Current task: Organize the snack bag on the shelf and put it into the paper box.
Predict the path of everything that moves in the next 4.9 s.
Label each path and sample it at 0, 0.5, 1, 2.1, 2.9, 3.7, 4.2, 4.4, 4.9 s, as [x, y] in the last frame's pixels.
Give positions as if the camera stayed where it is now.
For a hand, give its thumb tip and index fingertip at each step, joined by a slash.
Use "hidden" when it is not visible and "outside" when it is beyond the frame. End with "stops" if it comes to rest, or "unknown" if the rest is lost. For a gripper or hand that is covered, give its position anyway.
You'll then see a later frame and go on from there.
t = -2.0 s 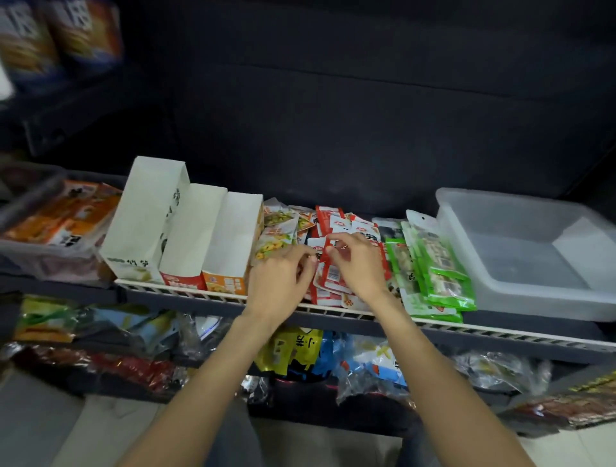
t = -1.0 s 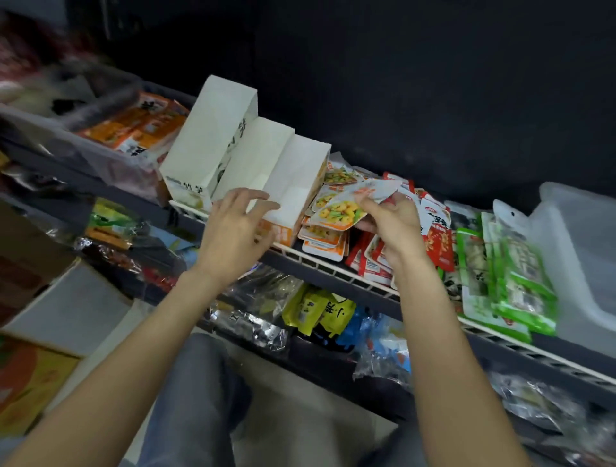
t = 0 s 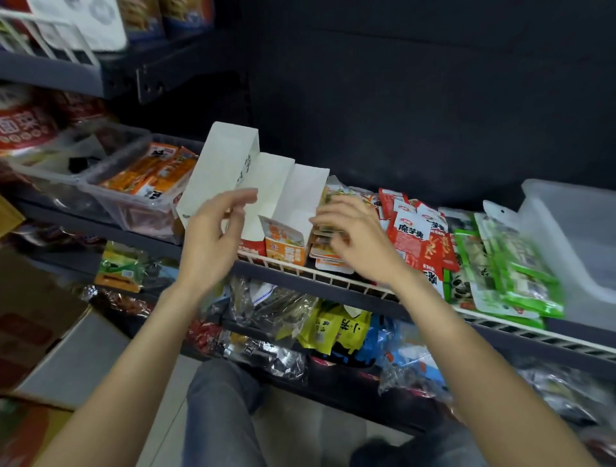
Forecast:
white and orange snack pouch: [332, 247] [332, 247] [348, 209] [374, 167] [300, 210] hidden hidden hidden hidden
white and orange snack pouch: [336, 191] [343, 194] [333, 190] [434, 169] [392, 168] [284, 210] [286, 233] [286, 233] hidden
white and orange snack pouch: hidden hidden hidden hidden [343, 213] [343, 213] [343, 213] [336, 215] [291, 177]
left hand: [237, 207]/[254, 189] [378, 220]/[368, 200] [353, 219]/[350, 212] [364, 187]/[354, 155] [286, 209]/[282, 227] [268, 226]/[276, 219] [282, 225]/[285, 209] [278, 224]/[281, 224] [273, 226]/[281, 223]
right hand: [333, 234]/[311, 217] [359, 185]/[351, 179] [331, 203]/[343, 192] [433, 172]/[432, 164] [394, 174]/[398, 160] [292, 216]/[300, 229] [354, 198]/[367, 197] [335, 225]/[350, 222] [301, 193]/[304, 182]

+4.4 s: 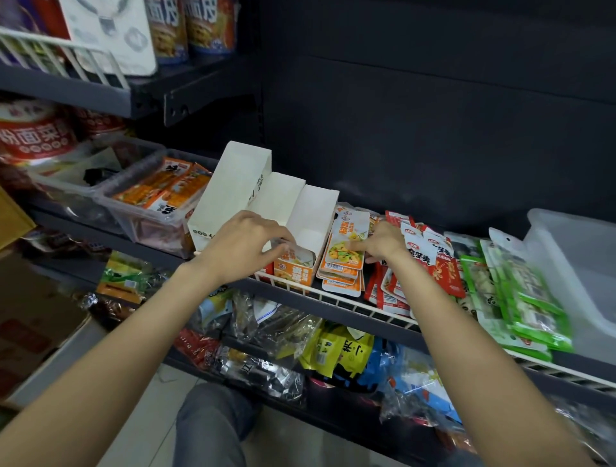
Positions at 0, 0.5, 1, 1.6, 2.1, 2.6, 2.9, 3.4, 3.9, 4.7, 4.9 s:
white and orange snack pouch: [347, 239] [306, 200] [297, 253] hidden hidden hidden hidden hidden hidden hidden hidden
white and orange snack pouch: hidden [343, 254] [343, 254] [372, 235] [420, 230] [431, 233] [431, 230] [398, 193] [383, 176] [312, 210] [300, 240]
white and orange snack pouch: hidden hidden hidden hidden [359, 226] [364, 235] [372, 218] [310, 186] [308, 233] hidden hidden
left hand: [289, 244]/[291, 244] [284, 246]/[291, 243] [294, 206]/[302, 197] [367, 256]/[362, 218] [373, 246]/[355, 219] [363, 242]/[353, 224] [376, 232]/[361, 193] [304, 193]/[306, 181] [307, 234]/[304, 224] [292, 260]/[295, 247] [300, 262]/[296, 249]
right hand: [343, 245]/[358, 243] [312, 215]/[316, 204] [328, 251]/[313, 243] [362, 251]/[381, 219] [424, 228]/[417, 227] [409, 227]/[440, 206] [413, 226]/[440, 210] [411, 178]/[405, 181] [398, 173]/[391, 184] [327, 203]/[326, 203] [308, 237]/[308, 239]

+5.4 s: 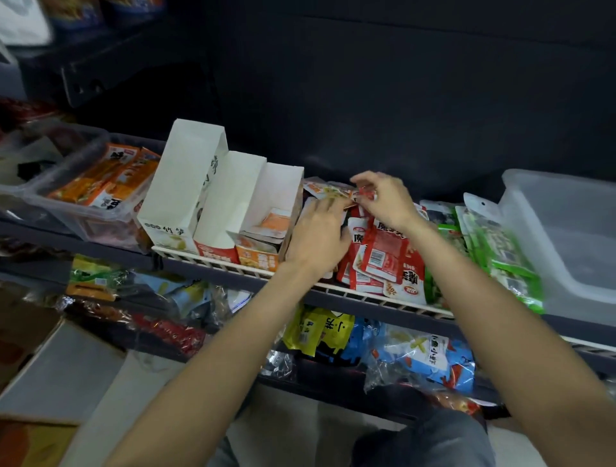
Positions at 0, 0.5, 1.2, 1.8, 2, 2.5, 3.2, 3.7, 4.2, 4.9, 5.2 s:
white and orange snack pouch: [327, 191] [320, 185] [320, 176] [377, 190] [395, 185] [265, 143] [279, 189] [264, 225] hidden hidden hidden
white and orange snack pouch: hidden hidden [328, 174] [361, 173] [394, 153] [398, 168] [334, 158] [299, 141] [258, 201] [269, 219] hidden
white and orange snack pouch: [311, 238] [311, 238] [311, 238] [311, 238] [311, 238] [311, 238] [311, 238] [311, 238] [311, 238] [311, 238] [322, 227]
left hand: [349, 222]/[347, 198] [338, 239]/[321, 216] [334, 236]/[314, 209] [341, 174]/[332, 181] [359, 207]/[349, 186] [266, 167]/[254, 149] [271, 193]/[258, 191] [247, 215]/[269, 179] [242, 196]/[244, 196] [273, 204]/[278, 189] [290, 232]/[294, 215]
right hand: [360, 196]/[352, 178] [336, 227]/[314, 190] [349, 184]/[324, 178] [393, 199]/[388, 175] [421, 177]/[416, 158] [416, 170]/[412, 166] [353, 178]/[338, 168] [320, 153]/[306, 144] [256, 182]/[254, 189] [309, 217]/[329, 194] [306, 238]/[335, 200]

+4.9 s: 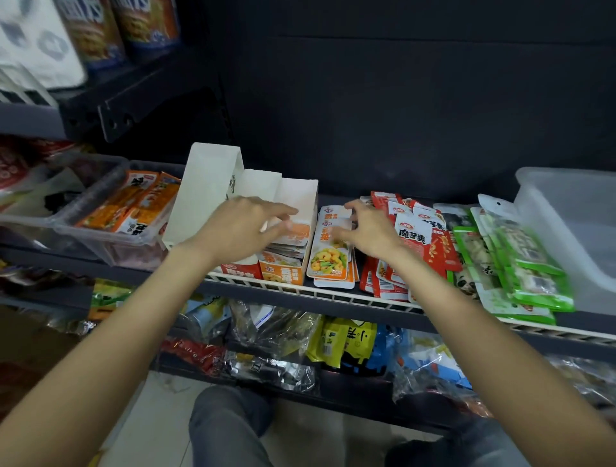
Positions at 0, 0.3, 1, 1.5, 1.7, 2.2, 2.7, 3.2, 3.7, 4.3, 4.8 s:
white and orange snack pouch: [330, 248] [341, 238] [373, 234] [373, 243] [376, 234] [394, 213] [373, 177] [288, 172] [290, 224] [290, 224] hidden
white and orange snack pouch: hidden [322, 248] [339, 214] [340, 217] [342, 213] [343, 146] [292, 211] [288, 233] hidden hidden hidden
white and orange snack pouch: hidden hidden hidden hidden hidden [343, 247] [343, 247] [343, 247] [343, 247] [340, 236] [299, 181]
left hand: [296, 218]/[298, 204] [314, 245]/[316, 228] [347, 232]/[326, 218] [339, 234]/[325, 212] [344, 231]/[337, 230] [335, 168]/[336, 148] [289, 216]/[286, 205] [271, 230]/[277, 220] [287, 246]/[288, 240] [277, 212]/[289, 201] [268, 238]/[276, 229]
right hand: [328, 229]/[345, 205] [326, 249]/[351, 209] [357, 236]/[387, 193] [356, 243]/[378, 201] [358, 242]/[373, 198] [391, 198]/[397, 166] [376, 176]/[392, 156] [296, 170]/[298, 158] [318, 215]/[296, 206] [337, 242]/[354, 218] [309, 154]/[309, 147]

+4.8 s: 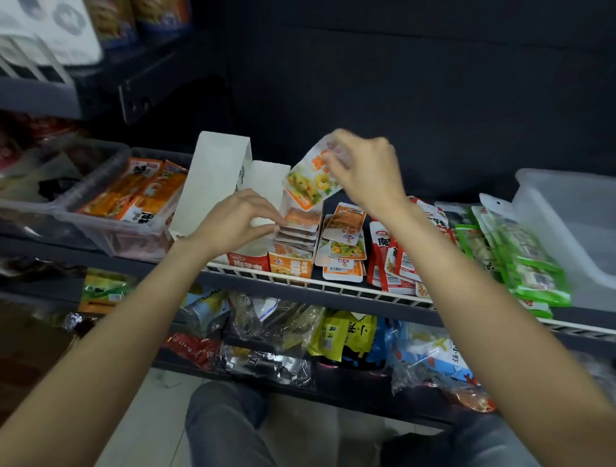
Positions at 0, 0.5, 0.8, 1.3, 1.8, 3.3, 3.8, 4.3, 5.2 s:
white and orange snack pouch: [316, 173] [301, 212] [301, 212] [301, 212] [301, 212] hidden hidden hidden hidden
white and orange snack pouch: [345, 223] [345, 223] [347, 225] [350, 226] [396, 172] [388, 179] [359, 145] [291, 211] [298, 213]
white and orange snack pouch: [347, 248] [347, 248] [347, 248] [347, 248] [348, 228] [317, 172] [301, 214] hidden hidden
left hand: [279, 230]/[286, 222] [270, 194]/[274, 187] [374, 233]/[384, 218] [361, 259]/[350, 244] [365, 231]/[344, 219] [312, 177]/[313, 173] [285, 223]/[301, 204] [274, 222]/[277, 204] [361, 262]/[357, 225]
right hand: [327, 147]/[326, 139] [311, 187]/[305, 190] [368, 219]/[358, 215] [357, 230]/[332, 221] [405, 170]/[404, 164] [405, 180]/[404, 180] [376, 153]/[381, 156] [318, 203]/[313, 202] [352, 255]/[341, 251]

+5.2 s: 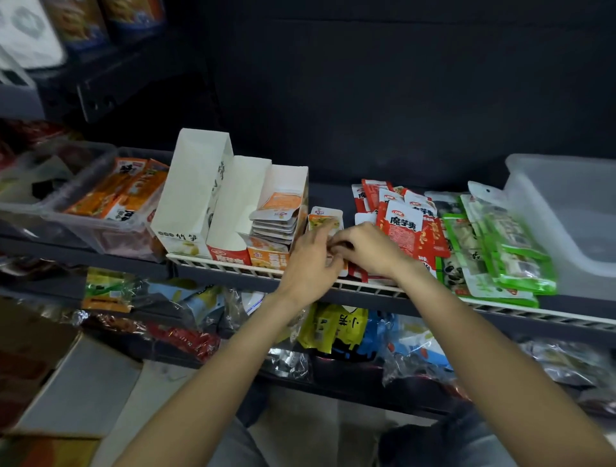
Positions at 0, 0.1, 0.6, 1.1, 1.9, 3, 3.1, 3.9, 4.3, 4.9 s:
white and orange snack pouch: [324, 228] [332, 230] [337, 183] [309, 127] [281, 201] [275, 201] [275, 201] hidden hidden hidden
white and orange snack pouch: hidden [328, 246] [328, 246] [328, 246] [321, 243] [259, 165] [247, 161] [285, 199] [280, 196] [280, 196]
white and orange snack pouch: hidden hidden hidden hidden hidden [314, 229] [314, 229] [314, 229] [314, 229] [334, 226]
left hand: [340, 253]/[336, 217] [344, 255]/[338, 222] [324, 175]/[325, 177] [280, 150]/[284, 139] [282, 216]/[280, 199] [252, 161]/[243, 146] [250, 149]/[239, 124] [278, 197]/[282, 189] [338, 237]/[347, 207] [337, 241]/[327, 227]
right hand: [334, 247]/[323, 244] [344, 231]/[335, 229] [336, 221]/[354, 175] [318, 150]/[321, 148] [328, 214]/[326, 205] [293, 172]/[275, 163] [284, 169]/[275, 168] [324, 201]/[313, 189] [328, 252]/[323, 246] [349, 239]/[342, 230]

